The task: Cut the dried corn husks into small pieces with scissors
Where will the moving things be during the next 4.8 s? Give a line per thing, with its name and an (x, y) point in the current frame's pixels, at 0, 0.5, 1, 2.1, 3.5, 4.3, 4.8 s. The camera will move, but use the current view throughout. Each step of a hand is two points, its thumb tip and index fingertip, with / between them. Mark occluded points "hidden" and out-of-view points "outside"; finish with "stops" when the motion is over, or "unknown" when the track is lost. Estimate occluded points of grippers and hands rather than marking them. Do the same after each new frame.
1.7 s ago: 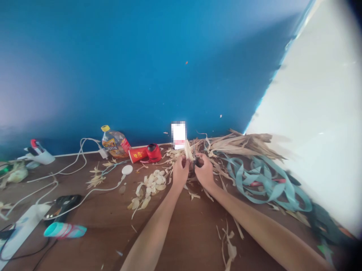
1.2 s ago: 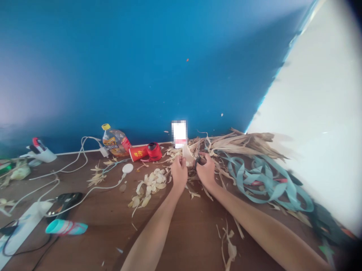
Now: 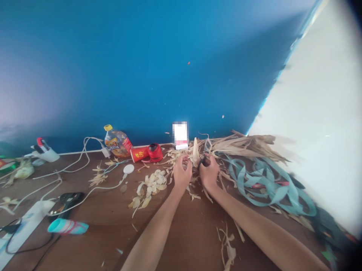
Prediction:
black-handled scissors: (204, 161) (196, 163) (191, 166) (189, 168) (194, 167) (196, 165) (199, 163)
pale dried corn husk piece: (196, 154) (182, 153) (184, 152) (181, 150) (182, 155) (187, 158) (191, 159)
left hand: (189, 162)/(189, 156) (182, 158)/(184, 160) (180, 157)/(181, 159) (177, 156)/(180, 160) (181, 157)/(184, 160) (185, 159)/(186, 160) (188, 159)/(190, 161)
right hand: (202, 161)/(204, 155) (195, 165)/(194, 157) (192, 171)/(187, 163) (193, 172)/(187, 171) (192, 169)/(191, 161) (193, 165)/(200, 152) (198, 165)/(199, 155)

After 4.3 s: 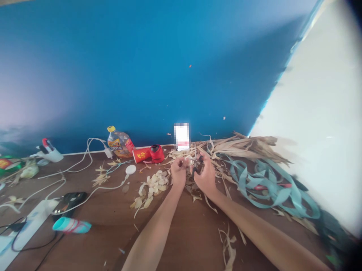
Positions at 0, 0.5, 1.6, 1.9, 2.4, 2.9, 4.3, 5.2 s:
black-handled scissors: (197, 166) (201, 164) (200, 164) (203, 162) (202, 162) (203, 162) (202, 161) (205, 159)
left hand: (187, 160)/(187, 161) (190, 159)/(192, 162) (192, 161)/(194, 166) (183, 158)/(186, 162) (189, 159)/(191, 164) (191, 161)/(191, 168) stops
right hand: (194, 166)/(201, 153) (200, 166)/(201, 156) (198, 165)/(200, 155) (199, 164)/(201, 157) (196, 164)/(200, 153) (199, 163)/(203, 153) (196, 165)/(198, 154) (199, 160)/(203, 152)

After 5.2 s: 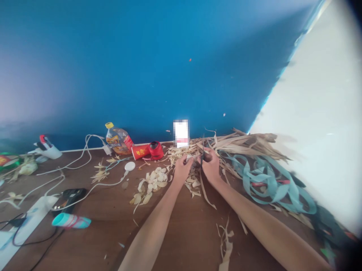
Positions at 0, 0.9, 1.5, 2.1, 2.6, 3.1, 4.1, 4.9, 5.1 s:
black-handled scissors: (204, 156) (202, 156) (198, 160) (202, 155) (204, 156) (205, 156) (191, 161) stops
pale dried corn husk piece: (191, 157) (192, 159) (187, 156) (193, 157) (193, 157) (194, 157) (176, 149) stops
left hand: (193, 158)/(191, 164) (192, 159)/(195, 162) (190, 156)/(191, 157) (194, 158)/(192, 164) (193, 157)/(194, 162) (193, 159)/(194, 162) (184, 148)/(182, 153) stops
right hand: (198, 157)/(202, 149) (197, 158)/(202, 147) (193, 163)/(194, 151) (199, 157)/(202, 148) (198, 158)/(203, 148) (199, 157)/(202, 149) (194, 168)/(190, 160) stops

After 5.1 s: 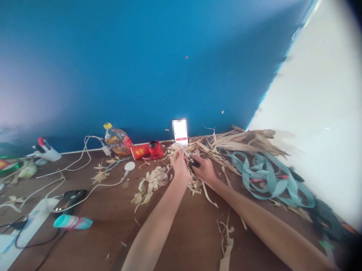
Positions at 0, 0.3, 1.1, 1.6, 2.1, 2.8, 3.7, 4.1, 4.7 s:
left hand: (182, 146)/(184, 153) (182, 146)/(183, 154) (180, 146)/(183, 156) (183, 147)/(184, 155) (183, 146)/(183, 151) (183, 146)/(183, 151) (186, 149)/(184, 152) (183, 151)/(182, 154) (181, 156)/(180, 159)
right hand: (194, 165)/(189, 156) (193, 165)/(188, 157) (194, 165)/(187, 157) (194, 164)/(189, 156) (194, 163)/(188, 157) (193, 163)/(187, 158) (192, 164)/(186, 158) (191, 165)/(186, 161) (190, 167)/(185, 165)

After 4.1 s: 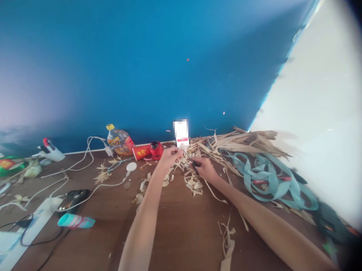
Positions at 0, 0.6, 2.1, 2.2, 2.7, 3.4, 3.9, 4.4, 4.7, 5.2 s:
black-handled scissors: (193, 162) (191, 164) (192, 168) (192, 169) (194, 170) (201, 156) (195, 153) (199, 155) (198, 154) (200, 157)
pale dried corn husk piece: (183, 148) (182, 154) (181, 166) (181, 166) (183, 169) (184, 157) (183, 147) (185, 149) (185, 150) (186, 154)
left hand: (184, 152)/(183, 155) (182, 157)/(181, 160) (180, 169)/(176, 172) (181, 170)/(176, 172) (184, 173)/(180, 174) (185, 161)/(182, 165) (185, 145)/(184, 148) (186, 149)/(185, 152) (185, 150)/(184, 152) (187, 155)/(185, 158)
right hand: (192, 166)/(187, 162) (191, 168)/(186, 166) (201, 170)/(196, 175) (202, 170)/(197, 175) (201, 172)/(198, 176) (206, 162)/(200, 164) (198, 158)/(192, 155) (205, 159)/(200, 161) (202, 160)/(196, 158) (208, 161)/(202, 163)

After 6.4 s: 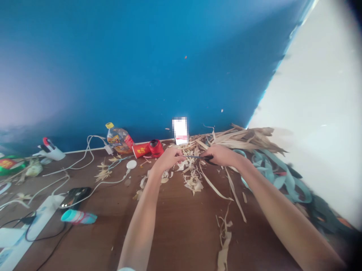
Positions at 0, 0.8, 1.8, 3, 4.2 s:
black-handled scissors: (201, 157) (193, 151) (192, 153) (198, 149) (199, 151)
pale dried corn husk piece: (187, 157) (180, 144) (179, 145) (183, 144) (185, 146)
left hand: (187, 158)/(183, 162) (181, 141)/(181, 145) (178, 140)/(180, 147) (184, 143)/(185, 146) (185, 146)/(186, 149)
right hand: (210, 159)/(206, 163) (196, 155)/(194, 151) (196, 157)/(192, 156) (202, 153)/(200, 154) (207, 154)/(204, 158)

